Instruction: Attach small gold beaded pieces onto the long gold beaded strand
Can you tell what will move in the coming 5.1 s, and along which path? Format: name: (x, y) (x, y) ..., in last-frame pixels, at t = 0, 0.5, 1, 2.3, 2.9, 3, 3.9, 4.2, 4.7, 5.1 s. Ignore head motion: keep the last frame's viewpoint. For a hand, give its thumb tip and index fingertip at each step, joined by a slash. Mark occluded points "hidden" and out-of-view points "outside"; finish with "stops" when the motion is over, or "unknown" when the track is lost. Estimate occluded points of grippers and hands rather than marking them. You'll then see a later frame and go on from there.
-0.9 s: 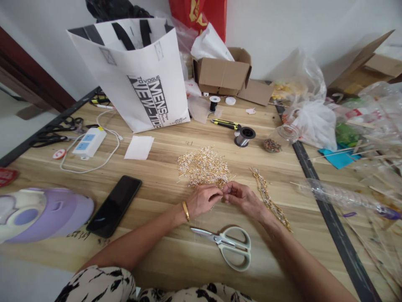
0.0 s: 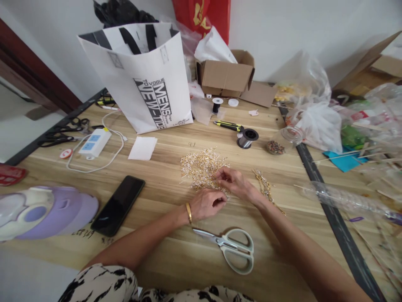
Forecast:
thin gold beaded strand: (227, 199) (227, 197) (226, 198) (221, 210) (221, 208) (221, 207) (212, 205) stops
left hand: (224, 203)/(226, 205) (226, 199)/(226, 200) (227, 198)/(224, 199) (228, 209)/(221, 211) (226, 208)/(222, 212) (225, 209)/(223, 211) (211, 208)/(211, 208) (208, 206)/(208, 207) (203, 204)/(202, 205) (201, 201)/(204, 202)
right hand: (220, 182)/(217, 181) (207, 168)/(202, 165) (233, 197)/(230, 196) (225, 211)/(223, 210) (228, 212)/(223, 211) (229, 212)/(223, 210) (230, 211)/(227, 214) (230, 213)/(226, 215) (230, 217)/(229, 217) (233, 212)/(231, 214)

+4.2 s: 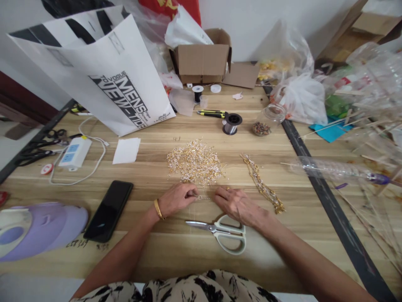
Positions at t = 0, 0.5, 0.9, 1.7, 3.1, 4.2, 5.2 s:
left hand: (197, 198)/(197, 199) (191, 197)/(191, 198) (190, 195)/(193, 195) (190, 194)/(190, 198) (185, 191)/(185, 196) (222, 172)/(221, 174) (214, 164)/(214, 166)
right hand: (219, 201)/(216, 203) (219, 205)/(219, 205) (221, 200)/(219, 202) (216, 200)/(214, 199) (219, 197)/(220, 199) (222, 194)/(230, 200) (221, 194)/(230, 199)

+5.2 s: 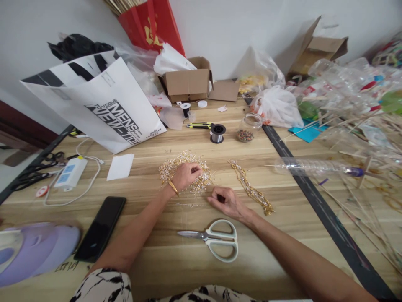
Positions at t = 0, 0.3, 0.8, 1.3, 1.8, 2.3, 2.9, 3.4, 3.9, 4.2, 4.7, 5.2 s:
left hand: (202, 171)/(203, 174) (194, 171)/(197, 169) (183, 186)/(183, 187) (186, 180)/(187, 182) (183, 184)/(183, 187) (185, 179)/(185, 182) (187, 176)/(185, 177) (188, 177)/(187, 178) (184, 176)/(184, 177) (186, 178)/(186, 181) (192, 186)/(192, 188) (193, 184)/(192, 187)

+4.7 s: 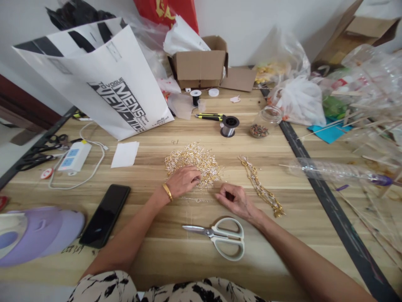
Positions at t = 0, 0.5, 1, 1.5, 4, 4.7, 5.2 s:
left hand: (198, 181)/(198, 183) (200, 178)/(198, 181) (199, 174)/(196, 178) (204, 181)/(204, 181) (209, 182)/(207, 185) (207, 179)/(207, 182) (206, 177)/(207, 179)

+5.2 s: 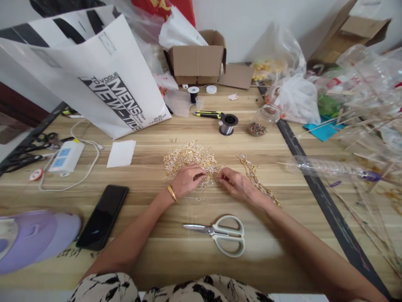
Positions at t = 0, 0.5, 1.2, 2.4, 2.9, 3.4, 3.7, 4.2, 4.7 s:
left hand: (207, 176)/(207, 177) (206, 176)/(207, 179) (203, 184)/(202, 185) (201, 178)/(199, 180) (200, 180)/(199, 183) (203, 182)/(200, 184) (201, 179)/(200, 183) (206, 183)/(204, 185) (206, 182)/(202, 184)
right hand: (221, 180)/(220, 182) (225, 193)/(224, 195) (213, 181)/(210, 183) (211, 196)/(213, 191) (211, 185)/(212, 186) (211, 186)/(209, 186) (212, 184)/(209, 185) stops

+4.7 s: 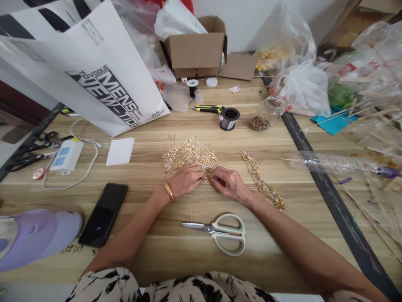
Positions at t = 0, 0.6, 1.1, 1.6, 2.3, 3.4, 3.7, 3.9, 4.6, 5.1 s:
left hand: (205, 180)/(202, 182) (205, 179)/(202, 181) (200, 176)/(201, 180) (200, 176)/(199, 180) (199, 173)/(199, 177) (198, 169)/(200, 171) (199, 171)/(202, 166) (203, 175)/(206, 164) (207, 178)/(209, 176) (205, 175)/(203, 178)
right hand: (213, 180)/(210, 182) (213, 180)/(210, 182) (213, 181)/(211, 181) (235, 156)/(234, 167) (240, 148)/(232, 138) (216, 170)/(213, 171) (214, 170)/(211, 173) (212, 172)/(209, 175) (214, 179)/(214, 182) (218, 184)/(217, 187)

